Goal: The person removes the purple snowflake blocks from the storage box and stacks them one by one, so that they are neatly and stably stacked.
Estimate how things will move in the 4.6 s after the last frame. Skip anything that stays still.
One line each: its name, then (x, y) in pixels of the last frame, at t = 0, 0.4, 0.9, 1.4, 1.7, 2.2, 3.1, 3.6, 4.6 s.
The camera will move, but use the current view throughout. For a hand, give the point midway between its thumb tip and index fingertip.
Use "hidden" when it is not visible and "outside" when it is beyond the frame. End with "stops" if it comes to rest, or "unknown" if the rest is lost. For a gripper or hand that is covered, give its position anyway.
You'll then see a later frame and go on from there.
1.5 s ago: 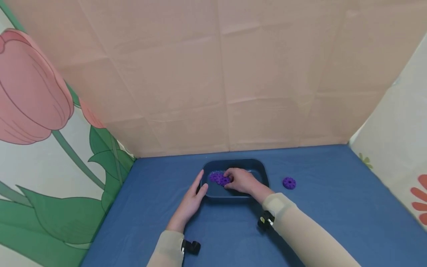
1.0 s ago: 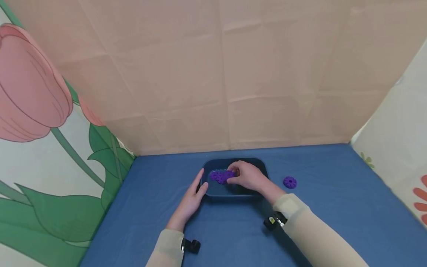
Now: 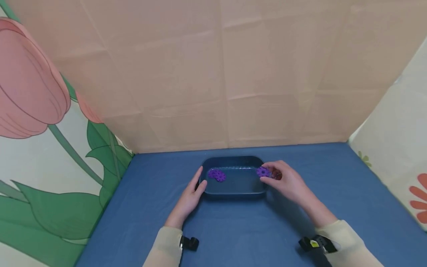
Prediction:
purple snowflake block: (263, 172) (279, 169) (290, 172) (290, 175) stops
right hand: (270, 173) (286, 170) (297, 172) (297, 176) (297, 178) (296, 178) (298, 172) (282, 156) (230, 167)

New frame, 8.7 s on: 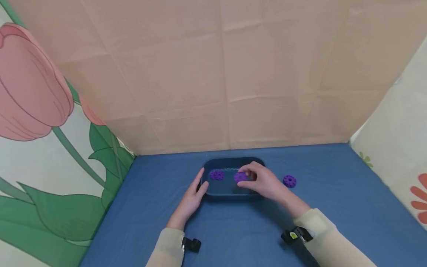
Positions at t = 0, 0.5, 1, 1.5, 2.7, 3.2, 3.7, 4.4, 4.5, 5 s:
purple snowflake block: (240, 177) (257, 173) (281, 168) (292, 174) (290, 178) stops
right hand: (246, 179) (263, 175) (287, 170) (299, 175) (298, 179) (298, 179) (298, 180) (272, 168) (264, 168) (241, 167)

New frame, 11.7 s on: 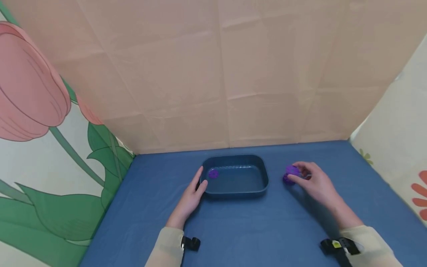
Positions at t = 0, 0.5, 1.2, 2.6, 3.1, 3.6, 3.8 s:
right hand: (299, 172) (298, 175) (297, 176) (284, 167) (247, 168) (227, 169) (224, 170)

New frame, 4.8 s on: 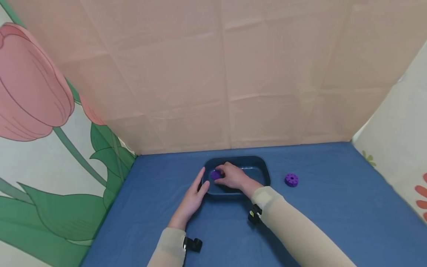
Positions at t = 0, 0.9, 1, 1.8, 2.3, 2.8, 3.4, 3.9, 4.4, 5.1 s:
purple snowflake block: (215, 175) (216, 179) (216, 179) (217, 176) (219, 177) (225, 171) (242, 168) (267, 168) (289, 170) (293, 176)
right hand: (223, 176) (224, 179) (224, 179) (224, 177) (226, 177) (232, 172) (250, 170) (276, 171) (297, 172) (301, 177)

